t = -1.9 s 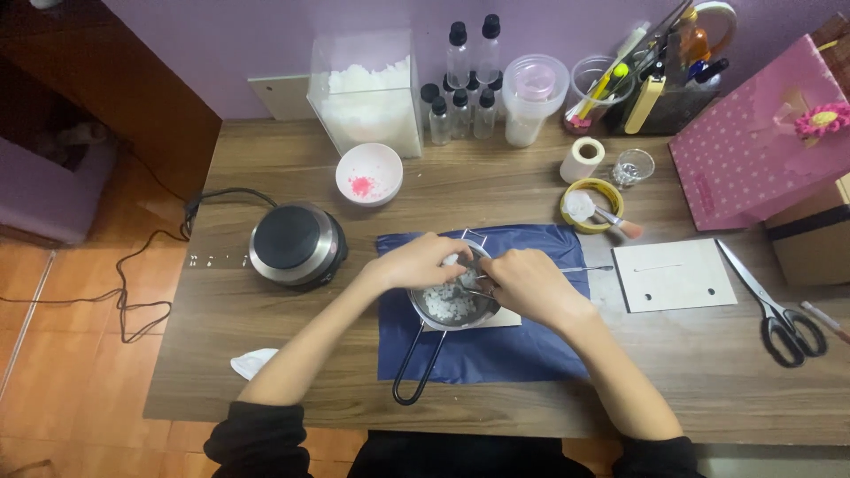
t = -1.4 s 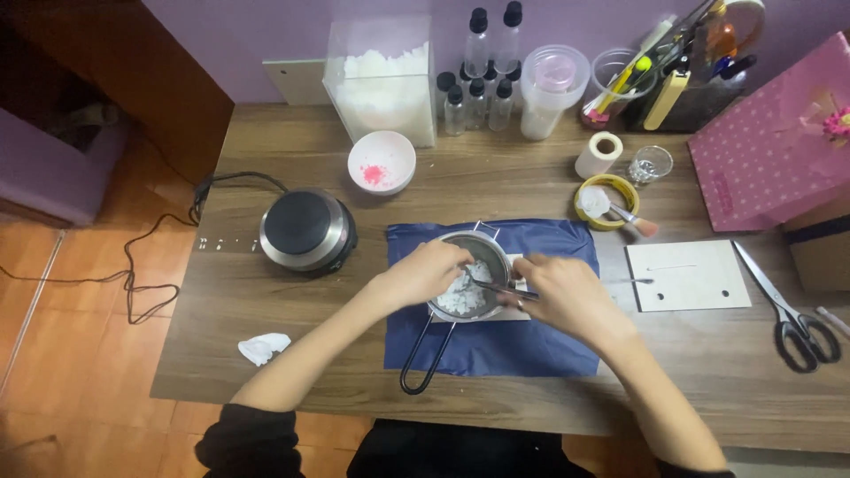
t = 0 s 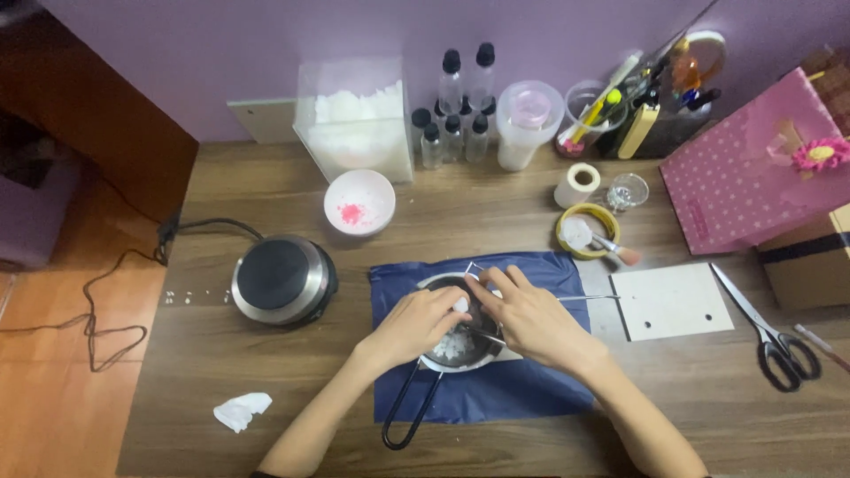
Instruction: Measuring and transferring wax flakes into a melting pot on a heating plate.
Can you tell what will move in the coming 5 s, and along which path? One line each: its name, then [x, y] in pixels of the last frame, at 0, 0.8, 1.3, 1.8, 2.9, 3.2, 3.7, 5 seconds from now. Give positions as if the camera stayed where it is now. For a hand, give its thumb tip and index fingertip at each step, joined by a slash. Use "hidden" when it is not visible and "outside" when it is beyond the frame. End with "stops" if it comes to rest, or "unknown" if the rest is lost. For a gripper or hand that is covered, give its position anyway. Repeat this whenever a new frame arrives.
thin metal stirring rod: [547, 300] [548, 309] [549, 314] [547, 314] [552, 314] [549, 318] [547, 319] [557, 318]
left hand: [465, 314]/[467, 305] [458, 319]/[448, 315] [463, 317]/[456, 314] [465, 317]/[460, 315] [467, 314]/[469, 310] stops
right hand: [488, 305]/[471, 285] [500, 314]/[478, 312] [492, 317]/[488, 325] [497, 323]/[491, 327] [508, 320]/[493, 319] [503, 325]/[492, 323] [501, 325]/[493, 330] [503, 326]/[492, 320]

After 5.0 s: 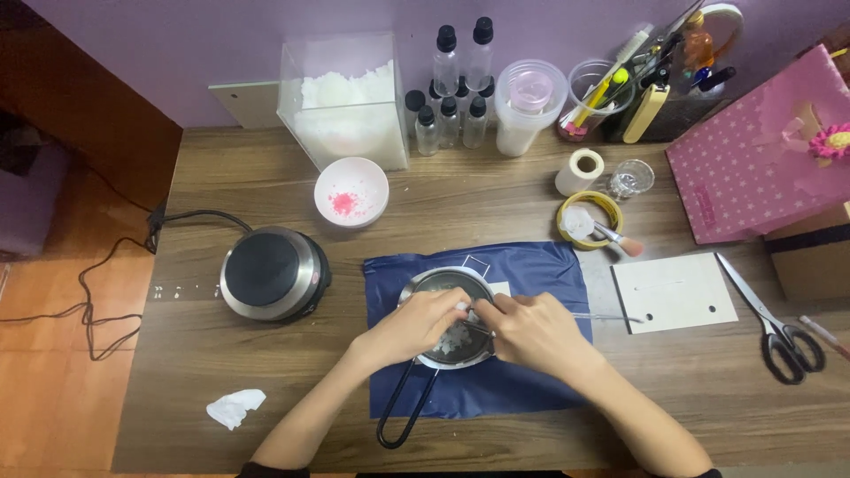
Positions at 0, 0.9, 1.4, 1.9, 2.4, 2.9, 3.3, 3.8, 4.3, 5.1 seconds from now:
thin metal stirring rod: [558, 315] [562, 314] [554, 316] [548, 318] [555, 310] [549, 315] [585, 295] [538, 303] [540, 318] [540, 318]
left hand: [463, 309]/[466, 313] [453, 317]/[478, 297] [457, 323]/[476, 312] [461, 319]/[462, 316] [455, 315]/[468, 319] [455, 313]/[465, 304] [454, 309]/[454, 310] [442, 308]/[452, 305] [437, 314]/[447, 303] [427, 343]/[453, 276]
right hand: [502, 323]/[490, 316] [508, 321]/[495, 321] [501, 332]/[485, 323] [497, 325]/[489, 324] [487, 322]/[495, 320] [502, 320]/[479, 308] [531, 290]/[521, 286] [515, 306]/[501, 284] [482, 329]/[465, 322] [469, 326]/[458, 325]

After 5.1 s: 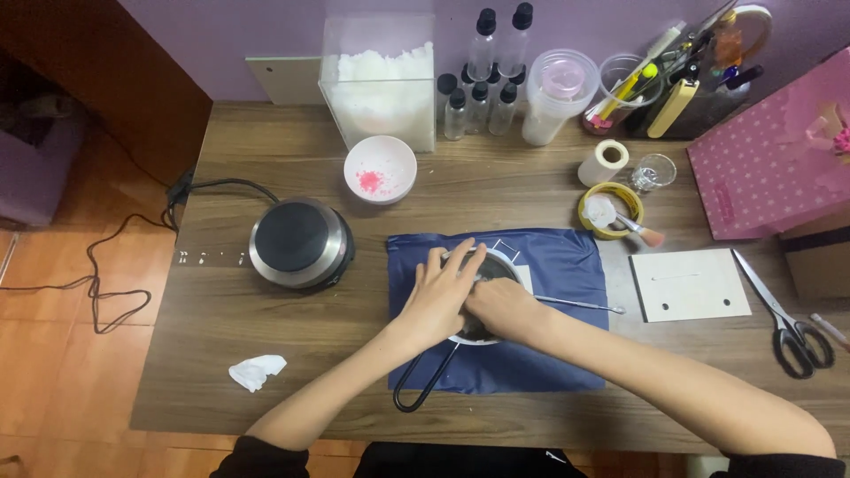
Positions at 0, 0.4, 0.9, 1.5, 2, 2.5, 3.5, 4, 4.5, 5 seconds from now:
metal spoon: hidden hidden [529, 284] [523, 280] [522, 279] [520, 279] [520, 267] [522, 254] [515, 250] [523, 243]
left hand: [450, 315]/[480, 251] [460, 319]/[482, 252] [455, 277]/[455, 252] [458, 256]/[450, 261] [458, 257]/[452, 257] [459, 258]/[452, 256] [458, 254]/[447, 254] [449, 256]/[446, 241] [406, 340]/[408, 336] [406, 325]/[404, 327]
right hand: [488, 306]/[476, 305] [493, 307]/[484, 304] [491, 302]/[486, 283] [474, 288]/[482, 289] [475, 289]/[484, 288] [475, 288]/[479, 291] [480, 275]/[472, 275] [483, 269]/[476, 267] [480, 267]/[474, 265] [479, 268]/[477, 258]

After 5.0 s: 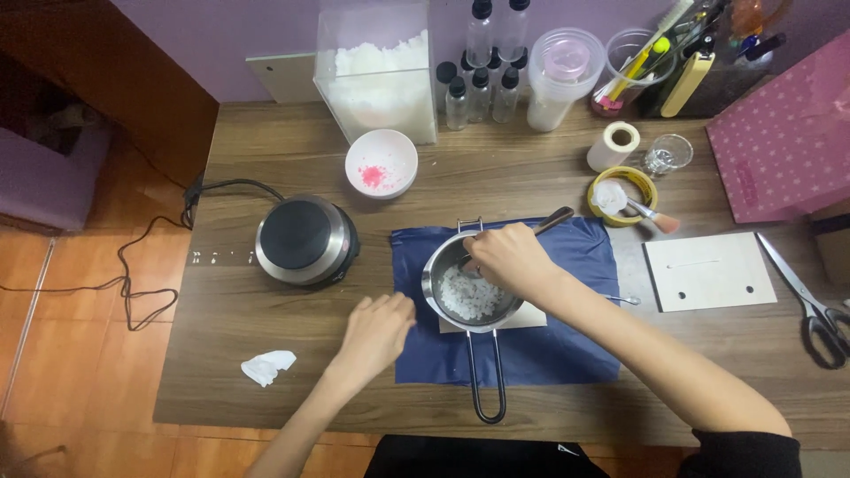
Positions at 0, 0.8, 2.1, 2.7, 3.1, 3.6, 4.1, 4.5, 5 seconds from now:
metal spoon: [527, 234] [528, 263] [511, 264] [497, 265] [506, 234] [498, 215] [498, 209] [503, 190] [474, 188]
thin metal stirring rod: [575, 295] [575, 295] [575, 295] [575, 295] [575, 295] [570, 286] [619, 264] [534, 288] [565, 269]
left hand: [411, 319]/[410, 321] [480, 277]/[473, 245] [476, 273]/[477, 245] [468, 273]/[483, 253] [469, 248]/[491, 250] [485, 286]/[494, 250] [484, 270]/[490, 250] [495, 248]/[504, 238] [469, 248]/[479, 228]
right hand: [484, 260]/[481, 250] [499, 265]/[490, 258] [499, 258]/[490, 251] [506, 268]/[496, 273] [513, 275]/[493, 272] [549, 282]/[557, 269] [582, 252]/[583, 252] [474, 309]/[473, 301] [488, 275]/[500, 256]

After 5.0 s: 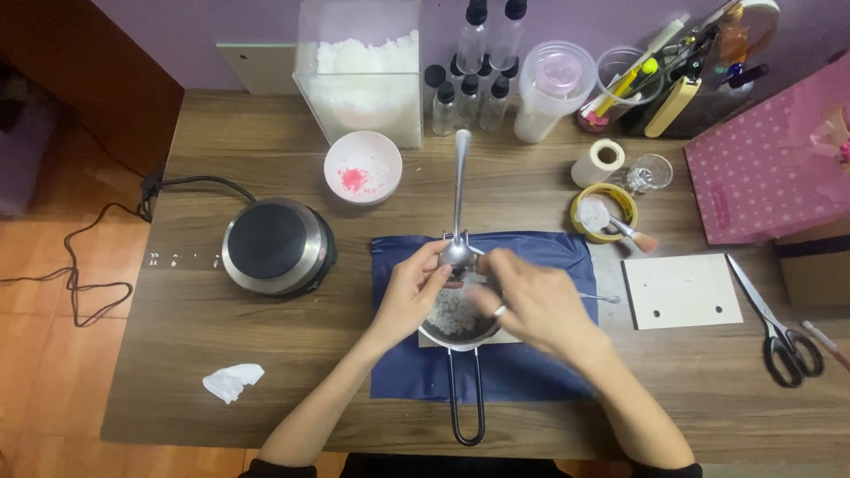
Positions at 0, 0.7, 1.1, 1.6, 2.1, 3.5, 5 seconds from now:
metal spoon: [460, 202] [462, 209] [467, 216] [474, 239] [486, 220] [485, 227] [491, 246]
thin metal stirring rod: [551, 292] [550, 272] [547, 272] [549, 266] [552, 271] [560, 269] [538, 275]
left hand: [452, 265]/[463, 243] [452, 284]/[457, 245] [450, 290]/[455, 248] [460, 309]/[474, 279] [450, 285]/[463, 247] [442, 275]/[451, 254] [453, 301]/[458, 260]
right hand: [472, 295]/[484, 273] [479, 279]/[486, 287] [488, 285]/[492, 295] [480, 289]/[487, 294] [483, 280]/[490, 291] [485, 285]/[485, 289] [481, 288]/[464, 285]

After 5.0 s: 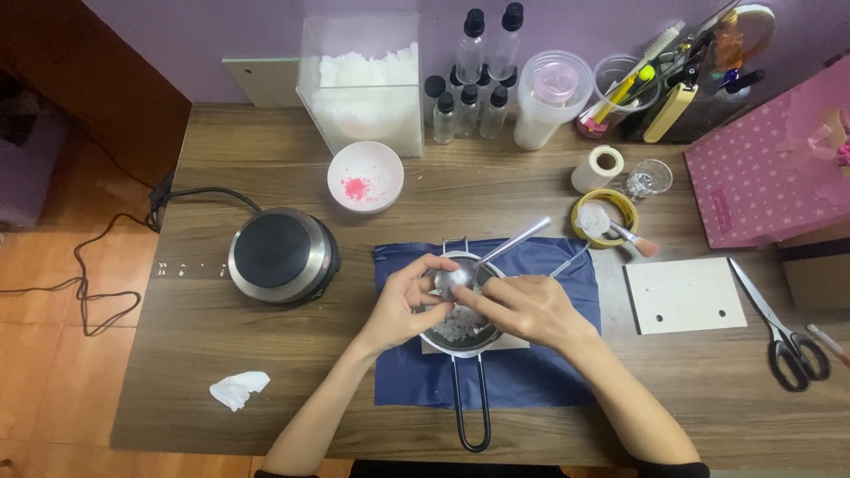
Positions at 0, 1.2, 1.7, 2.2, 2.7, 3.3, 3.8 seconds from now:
metal spoon: [491, 255] [485, 260] [483, 260] [485, 262] [475, 264] [500, 287] [500, 288]
thin metal stirring rod: [538, 284] [554, 298] [535, 301] [530, 305] [555, 300] [564, 295] [565, 282]
left hand: [454, 310]/[459, 269] [433, 275]/[447, 247] [440, 281]/[457, 254] [437, 283]/[456, 261] [435, 272]/[450, 258] [443, 275]/[447, 272] [433, 272]/[449, 262]
right hand: [482, 297]/[465, 294] [475, 284]/[475, 283] [471, 285]/[465, 283] [472, 290]/[466, 290] [475, 292]/[482, 291] [487, 301]/[494, 282] [508, 294]/[521, 291]

